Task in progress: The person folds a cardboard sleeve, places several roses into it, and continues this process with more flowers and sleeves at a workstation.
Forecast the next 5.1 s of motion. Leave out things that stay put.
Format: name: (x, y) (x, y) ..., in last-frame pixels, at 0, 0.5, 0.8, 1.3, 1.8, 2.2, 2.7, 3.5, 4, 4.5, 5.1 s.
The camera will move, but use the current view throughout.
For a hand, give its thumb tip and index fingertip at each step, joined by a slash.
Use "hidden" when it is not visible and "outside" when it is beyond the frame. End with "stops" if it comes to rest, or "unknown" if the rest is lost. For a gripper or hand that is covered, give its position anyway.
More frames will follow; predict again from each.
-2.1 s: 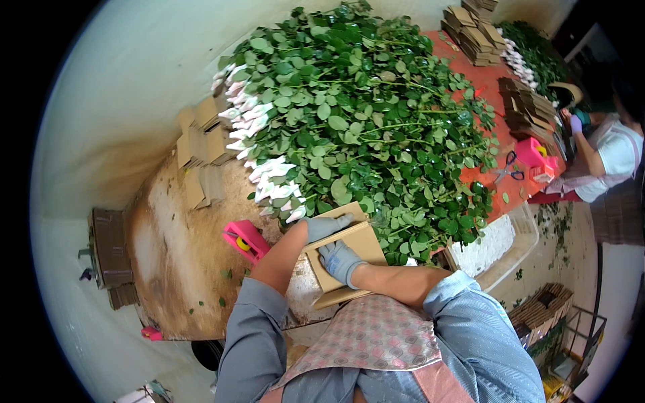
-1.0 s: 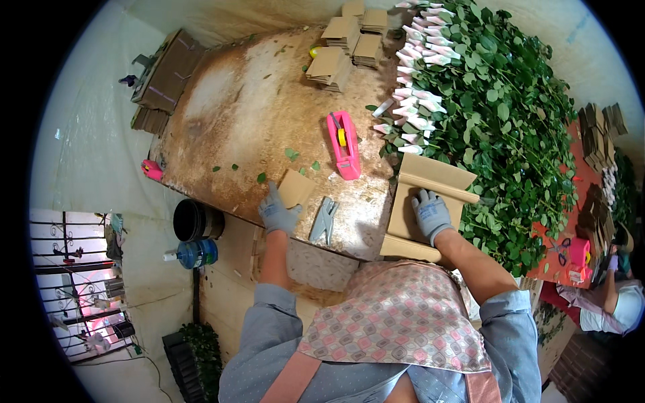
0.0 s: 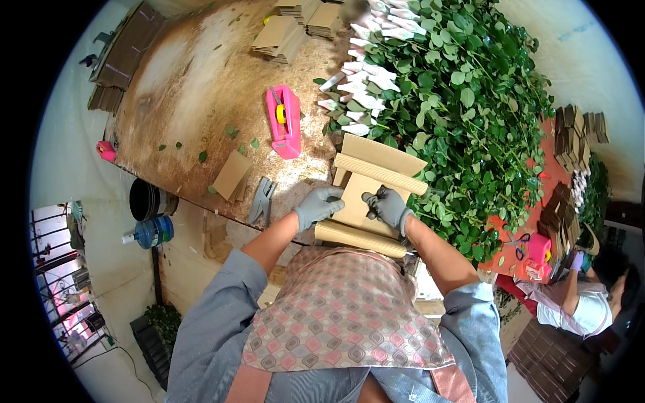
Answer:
long-stemmed rose: hidden hidden hidden hidden (465, 124) (439, 199) (410, 219) (403, 240) (402, 240) (409, 240) (409, 240)
long-stemmed rose: hidden hidden hidden hidden hidden hidden hidden (447, 114) (447, 114) (455, 115) (453, 172)
white rosebud cover: hidden hidden hidden hidden (384, 84) (334, 171) (347, 193) (337, 222) (285, 192) stops
white rosebud cover: hidden hidden hidden hidden hidden hidden (390, 86) (390, 86) (390, 86) (391, 86) (341, 147)
left hand: (343, 204)/(345, 198) (345, 244)/(349, 216) (341, 239)/(349, 218) (339, 237)/(343, 221) (339, 234)/(344, 218) (338, 238)/(347, 217) (339, 242)/(349, 218) (329, 215)/(325, 212) (325, 230)/(331, 213) (337, 237)/(348, 225) (336, 235)/(348, 224)
right hand: (362, 194)/(368, 205) (361, 188)/(366, 188) (350, 202)/(350, 184) (398, 145)/(396, 129) (462, 106)/(464, 100) (442, 207)/(444, 194) (380, 211)/(380, 204) (356, 215)/(348, 205) (353, 218)/(347, 211) (420, 100)/(418, 93) (438, 178)/(443, 170)

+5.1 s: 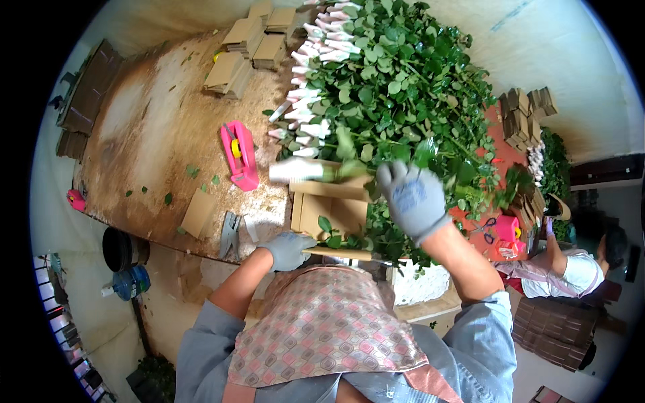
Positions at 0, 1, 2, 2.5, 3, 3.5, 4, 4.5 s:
long-stemmed rose: (403, 176) (369, 248) (370, 245) (374, 241) (376, 239) (376, 239) hidden hidden
long-stemmed rose: hidden hidden hidden hidden (395, 130) (410, 139) (380, 231) (376, 233)
white rosebud cover: (295, 170) (301, 230) (277, 225) stops
white rosebud cover: hidden hidden hidden hidden hidden (301, 116) (312, 212) (304, 218)
left hand: (305, 255)/(314, 243) (308, 258)/(313, 243) (302, 254)/(301, 234) (310, 261)/(319, 239) stops
right hand: (388, 184)/(392, 175) (320, 231)/(317, 227) (315, 232)/(316, 228) (315, 231)/(318, 231) (375, 133)/(376, 126) (402, 153)/(403, 143) (378, 230)/(378, 226) (324, 222)/(319, 212)

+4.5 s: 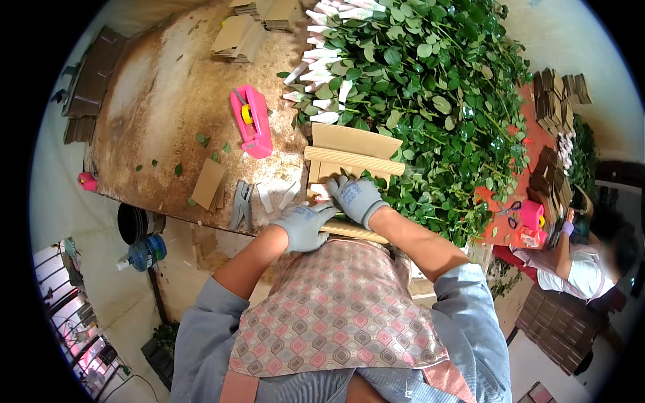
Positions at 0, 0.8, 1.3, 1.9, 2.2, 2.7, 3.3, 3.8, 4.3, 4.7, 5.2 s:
long-stemmed rose: hidden hidden hidden hidden (454, 28) (442, 103) (405, 193) (396, 199) stops
white rosebud cover: (319, 188) (275, 189) (273, 191) (273, 191) (273, 191) (273, 191) (273, 191) (273, 191) hidden hidden hidden
white rosebud cover: hidden hidden hidden hidden (368, 3) (283, 80) (327, 171) (323, 179) (322, 178) (279, 175) (269, 187)
left hand: (327, 236)/(334, 211) (281, 186)/(277, 181) (324, 237)/(328, 207) (320, 233)/(326, 205) (320, 232)/(328, 205) (319, 230)/(328, 205) (324, 231)/(329, 203) (325, 235)/(328, 204) (316, 181)/(314, 175) (288, 182)/(287, 176) (313, 211)/(328, 195)
right hand: (341, 193)/(336, 182) (340, 191)/(337, 181) (338, 195)/(335, 185) (352, 144)/(348, 127) (447, 37)/(452, 25) (440, 117)/(435, 103) (402, 208)/(404, 196) (342, 184)/(341, 175) (340, 178)/(340, 168) (339, 179)/(338, 170) (331, 182)/(334, 178)

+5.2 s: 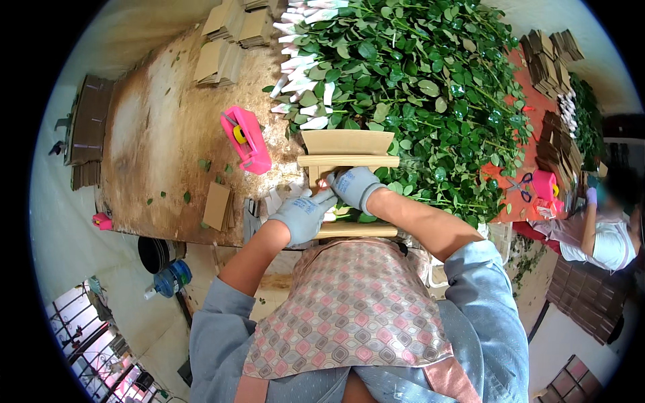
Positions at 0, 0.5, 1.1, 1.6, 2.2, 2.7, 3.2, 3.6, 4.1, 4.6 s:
long-stemmed rose: hidden hidden (415, 13) (394, 130) (402, 171) (397, 179) (398, 177) (399, 171) (396, 183) (396, 183)
white rosebud cover: hidden hidden (325, 6) (269, 152) (332, 170) (322, 171) (318, 170) (263, 185) (267, 182) (272, 179)
left hand: (318, 217)/(332, 199) (321, 216)/(330, 196) (325, 218)/(330, 201) (323, 220)/(329, 201) (321, 215)/(333, 195) (322, 204)/(331, 190) (308, 177)/(310, 171) (274, 187)/(270, 180) (325, 202)/(333, 180) (320, 197)/(330, 179)
right hand: (333, 185)/(335, 181) (401, 201)/(400, 193) (404, 26)/(405, 16) (378, 128)/(369, 111) (396, 182)/(399, 175) (338, 177)/(338, 166) (340, 177)/(336, 162) (347, 178)/(339, 164) (397, 193)/(396, 185) (389, 132)/(392, 124)

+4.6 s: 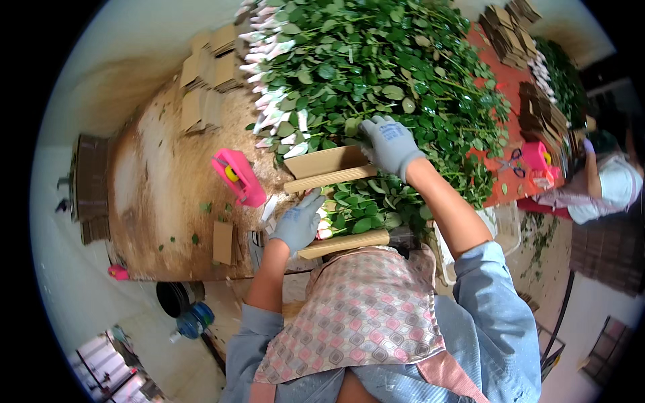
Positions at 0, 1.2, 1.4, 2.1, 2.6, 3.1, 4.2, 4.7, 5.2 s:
white rosebud cover: (269, 208) (269, 208) (269, 208) (269, 208) (280, 209) (265, 256) hidden hidden hidden
corrugated cardboard sleeve: hidden (355, 219) (354, 220) (350, 226) (348, 228) (354, 223) (346, 204) (344, 204) (340, 205)
small cardboard card: (223, 242) (223, 242) (223, 242) (223, 242) (223, 242) (223, 242) (227, 234) (271, 218) (327, 210)
left hand: (315, 216)/(322, 198) (276, 248)/(280, 238) (288, 242)/(283, 225) (291, 233)/(279, 230) (286, 218)/(273, 208) (284, 266)/(274, 248) (239, 247)/(211, 234) (276, 225)/(268, 212) (319, 217)/(308, 218)
right hand: (365, 144)/(367, 135) (332, 229)/(336, 212) (332, 229)/(337, 212) (331, 229)/(335, 215) (332, 230)/(334, 216) (334, 228)/(337, 213) (333, 229)/(338, 214) (332, 227)/(334, 214) (333, 215)/(342, 214)

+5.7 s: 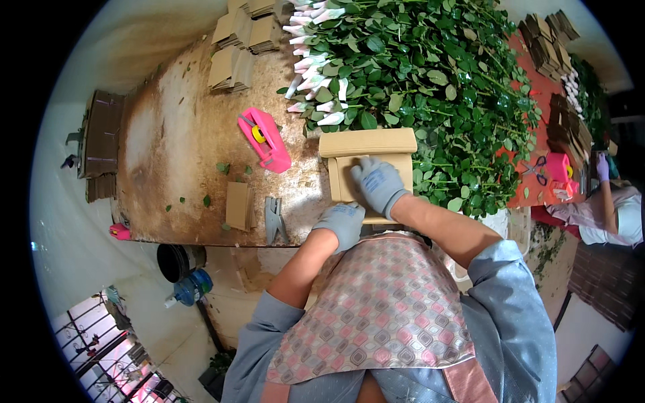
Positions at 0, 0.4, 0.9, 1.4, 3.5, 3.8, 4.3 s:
pair of long-stemmed roses: hidden hidden outside outside (415, 195) (408, 197) (409, 205)
white rosebud cover: hidden hidden hidden outside (316, 203) (314, 193) hidden
white rosebud cover: hidden hidden hidden outside (347, 187) (347, 186) (343, 198)
left hand: (357, 226)/(359, 214) (356, 225)/(359, 217) (355, 228)/(357, 220) (355, 225)/(357, 218) (324, 221)/(326, 203) (351, 232)/(359, 210) (335, 202)/(334, 193)
right hand: (361, 187)/(360, 178) (356, 191)/(346, 170) (394, 6)/outside outside (368, 202)/(356, 198) (364, 195)/(358, 187) (363, 194)/(360, 190)

